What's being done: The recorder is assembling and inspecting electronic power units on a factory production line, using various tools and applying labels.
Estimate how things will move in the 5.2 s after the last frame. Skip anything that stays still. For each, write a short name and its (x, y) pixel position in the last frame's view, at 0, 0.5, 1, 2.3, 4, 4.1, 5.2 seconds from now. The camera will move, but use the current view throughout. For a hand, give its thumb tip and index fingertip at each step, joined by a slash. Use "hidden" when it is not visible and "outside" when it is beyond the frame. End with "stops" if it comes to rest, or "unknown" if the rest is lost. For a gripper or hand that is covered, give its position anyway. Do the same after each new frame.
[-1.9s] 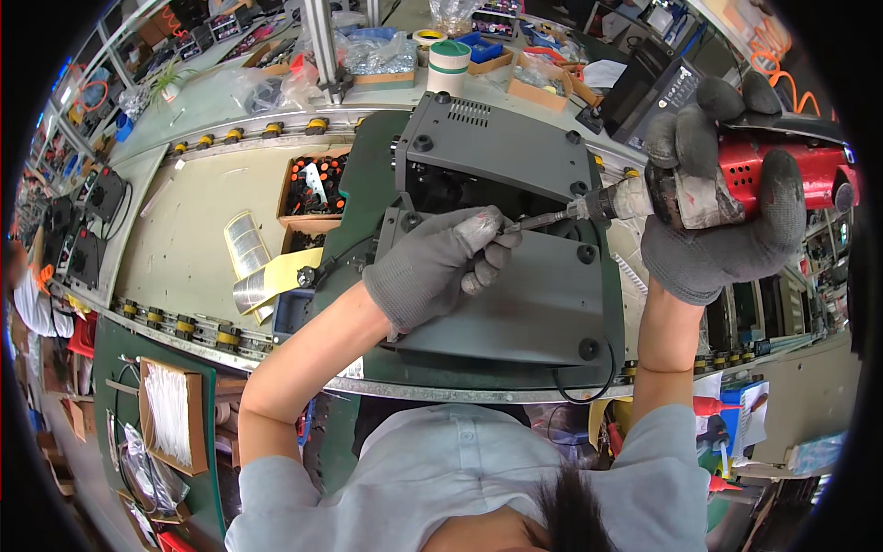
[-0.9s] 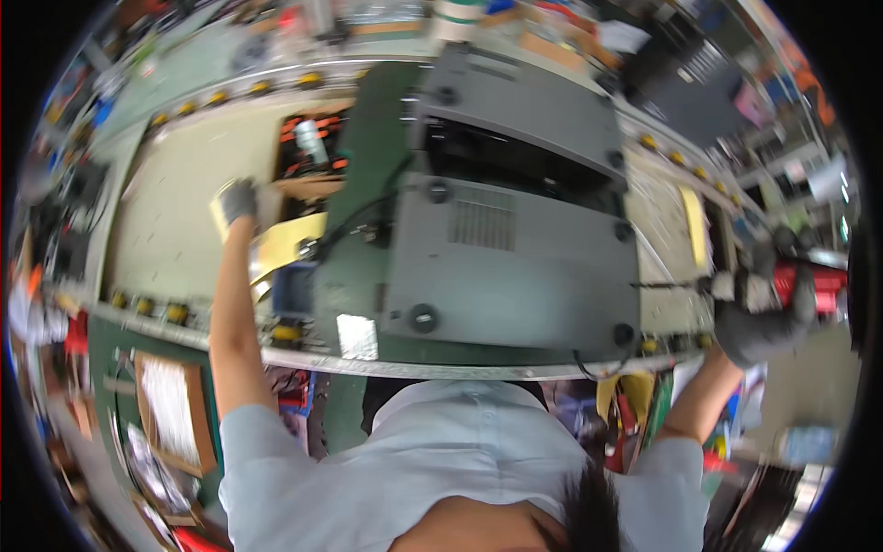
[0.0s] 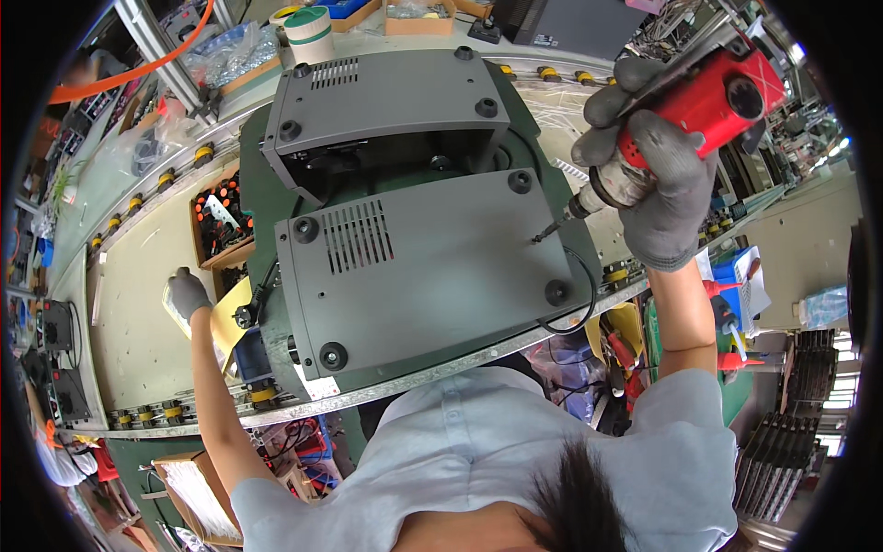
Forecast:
red pneumatic screwdriver: (669, 135) (666, 156) (671, 184) (725, 235) (73, 477) (73, 476) hidden
left hand: (185, 276)/(185, 271) (171, 219)/(181, 205) (331, 212)/(326, 205) (319, 261)/(371, 274) (287, 291)/(283, 262) (286, 292)/(283, 263) (233, 357)/(216, 332)
right hand: (642, 126)/(617, 70) (629, 142)/(612, 78) (629, 146)/(619, 87) unknown

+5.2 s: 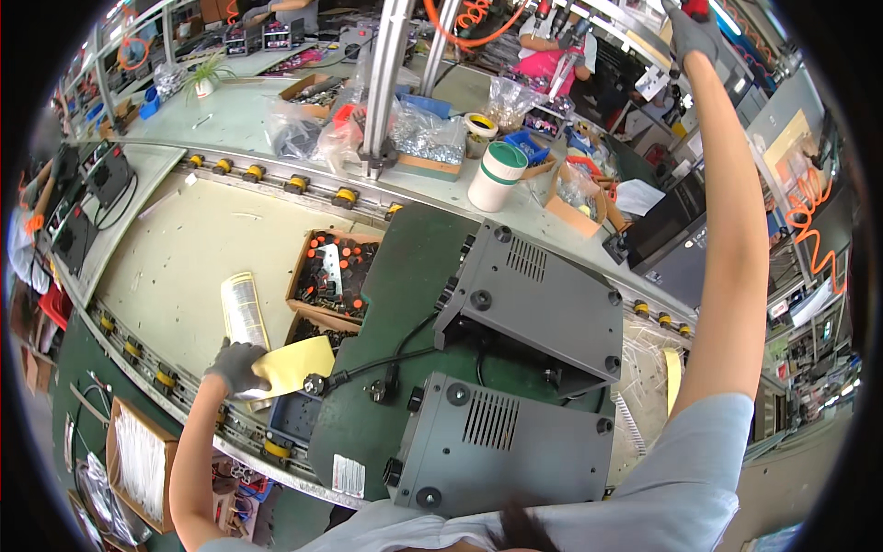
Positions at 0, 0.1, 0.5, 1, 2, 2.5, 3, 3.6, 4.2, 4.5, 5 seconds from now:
red pneumatic screwdriver: (694, 8) (691, 14) (666, 66) hidden hidden hidden hidden hidden hidden hidden hidden
yellow-backed label sheet: (286, 368) (271, 354) (408, 359) (595, 440) (581, 435) (573, 426) (558, 424) (551, 419) (548, 412) (551, 406) (600, 284)
silver label sticker: hidden hidden hidden hidden hidden hidden hidden (607, 398) (600, 385) (600, 315) (564, 238)
left hand: (262, 387)/(259, 353) (241, 373)/(234, 354) (413, 291)/(427, 269) (567, 454)/(582, 421) (566, 425)/(592, 413) (567, 419)/(586, 401) (556, 413)/(573, 398) (560, 400)/(575, 366) (554, 385)/(566, 352) (555, 347)/(537, 347) (499, 269)/(499, 274)
right hand: (666, 3)/(687, 3) (656, 8)/(675, 9) (524, 255)/(527, 210) (576, 407)/(586, 378) (578, 437)/(607, 423) (586, 420)/(607, 402) (559, 419)/(579, 396) (575, 368)/(597, 342) (571, 364)/(586, 349) (583, 296)/(599, 267) (588, 235)/(569, 237)

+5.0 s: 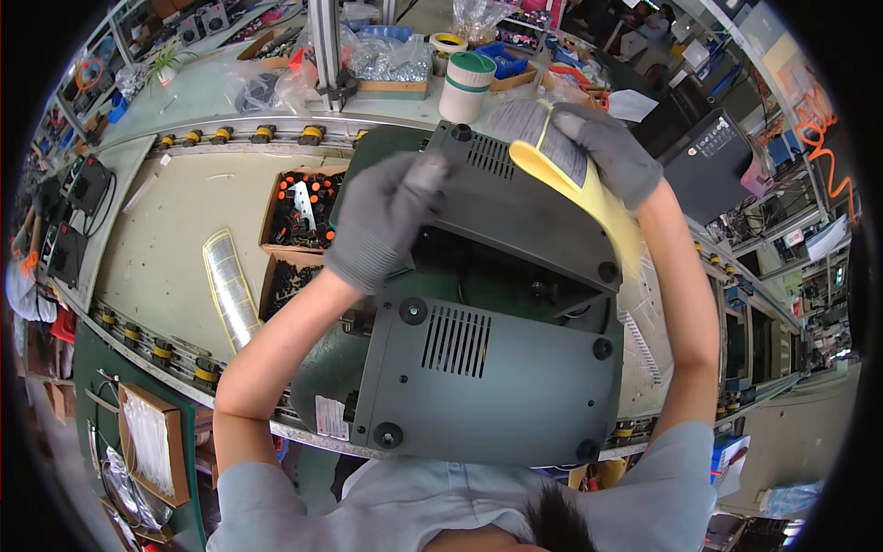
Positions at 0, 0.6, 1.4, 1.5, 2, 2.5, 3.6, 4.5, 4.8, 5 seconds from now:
yellow-backed label sheet: (577, 179) (582, 225) (588, 224) (588, 221) (656, 233) (530, 250) (511, 376) (578, 358) (592, 364) (594, 365)
silver label sticker: (513, 121) (526, 186) (532, 187) (539, 186) (533, 192) stops
silver label sticker: hidden hidden hidden hidden hidden (542, 297) (478, 384) (479, 355) (504, 357) (510, 359)
left hand: (442, 168)/(453, 178) (434, 183)/(435, 167) (506, 209)/(503, 157) (532, 229)/(532, 161) (593, 287)/(594, 250) (533, 370)/(549, 317) (492, 456)/(502, 416) (366, 371)/(379, 356) (404, 378)/(406, 358) (415, 386)/(416, 365)
right hand: (557, 126)/(538, 133) (555, 175)/(551, 179) (558, 175)/(555, 177) (558, 172)/(558, 177) (676, 216)/(678, 212) (586, 296)/(590, 274) (496, 409)/(528, 400) (493, 346)/(504, 343) (523, 341)/(537, 343) (526, 343)/(534, 341)

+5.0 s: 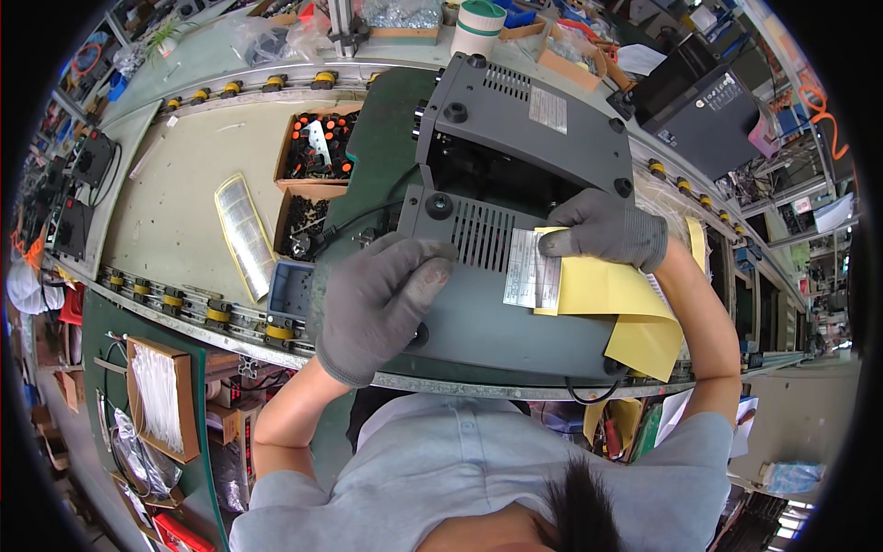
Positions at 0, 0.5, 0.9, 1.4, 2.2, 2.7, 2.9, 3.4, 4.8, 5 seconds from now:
yellow-backed label sheet: (610, 295) (609, 295) (616, 284) (699, 263) (699, 263) (699, 263) (699, 263) (699, 263) (699, 263) hidden
gray power unit: (504, 297) (504, 297) (504, 297) (504, 297) (504, 297) (508, 283) (556, 313) (540, 307) (531, 288) (531, 288)
gray power unit: (524, 134) (524, 134) (524, 134) (524, 134) (540, 157) stops
left hand: (443, 269)/(442, 254) (466, 283)/(460, 257) (517, 343)/(514, 244) (436, 88)/(445, 102) (438, 56)/(446, 60) (401, 211)/(427, 217) (454, 362)/(449, 247) (429, 338)/(443, 332) (372, 209)/(369, 204) (310, 165)/(314, 156)
right hand: (548, 246)/(554, 251) (548, 250)/(557, 249) (592, 235)/(599, 237) (667, 193)/(647, 211) (664, 181)/(636, 182) (615, 300)/(593, 293) (694, 321)/(658, 291) (625, 360)/(637, 354) (462, 157)/(446, 152) (440, 152)/(435, 147)

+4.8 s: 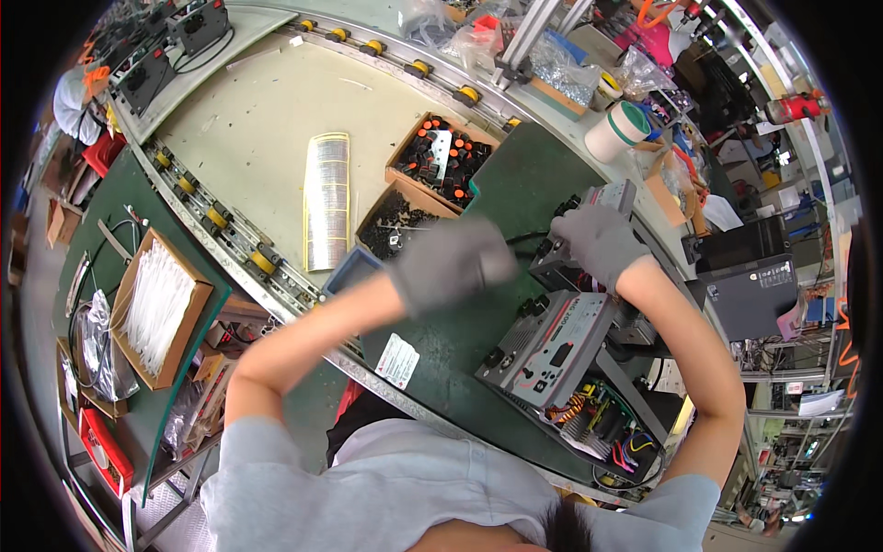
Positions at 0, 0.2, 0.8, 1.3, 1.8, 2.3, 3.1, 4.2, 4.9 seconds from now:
black knob with orange cap: hidden hidden hidden (430, 138) (448, 152) (555, 215) (571, 229) (571, 226) (581, 231)
black knob with orange cap: hidden hidden hidden hidden (433, 150) (530, 218) hidden hidden (508, 309)
left hand: (496, 256)/(492, 249) (422, 168)/(428, 160) (422, 166)/(434, 161) (420, 134)/(433, 125) (431, 141)/(446, 142) (548, 199)/(560, 203) (563, 221)/(569, 223) (563, 216)/(566, 214) (510, 295)/(524, 300)
right hand: (576, 246)/(566, 234) (564, 233)/(560, 226) (635, 274)/(643, 268) (666, 323)/(673, 322) (694, 307)/(698, 307) (710, 289)/(711, 288) (707, 290)/(707, 287) (708, 286)/(704, 290) (708, 283)/(718, 284)

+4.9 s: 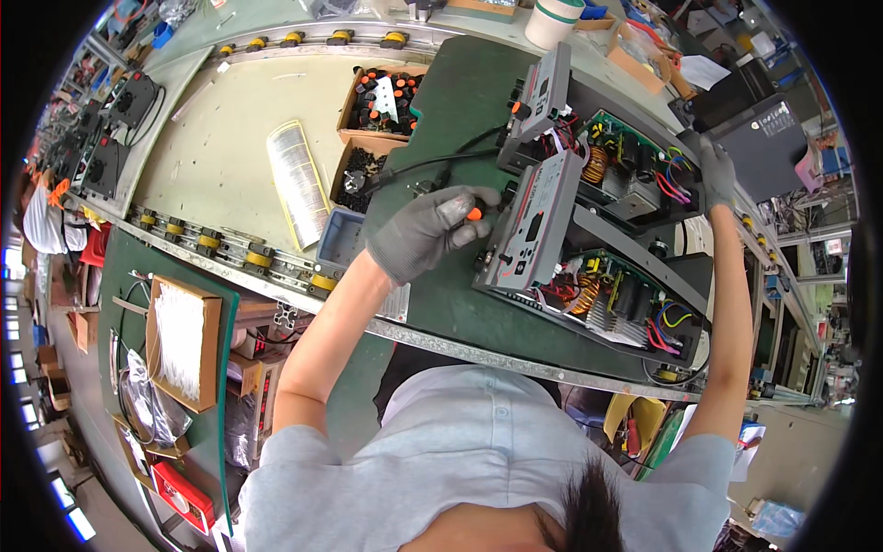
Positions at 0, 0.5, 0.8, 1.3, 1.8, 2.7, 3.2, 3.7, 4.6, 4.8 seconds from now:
black knob with orange cap: (475, 214) (488, 252) (498, 255) (497, 257) (496, 258) (492, 256) (480, 251) (487, 255) (487, 253) hidden
left hand: (468, 198)/(491, 200) (492, 240)/(504, 243) (498, 248)/(511, 245) (493, 245)/(506, 249) (492, 245)/(504, 250) (479, 242)/(497, 248) (470, 235)/(490, 239) (482, 242)/(491, 244) (483, 243)/(478, 251) (453, 243)/(453, 239)
right hand: (704, 141)/(714, 138) (699, 137)/(707, 137) (703, 137)/(708, 138) (707, 136)/(722, 138) (701, 136)/(702, 143) (699, 135)/(702, 143) (700, 132)/(703, 137) (710, 134)/(735, 136) (693, 142)/(697, 136) (673, 137)/(675, 133)

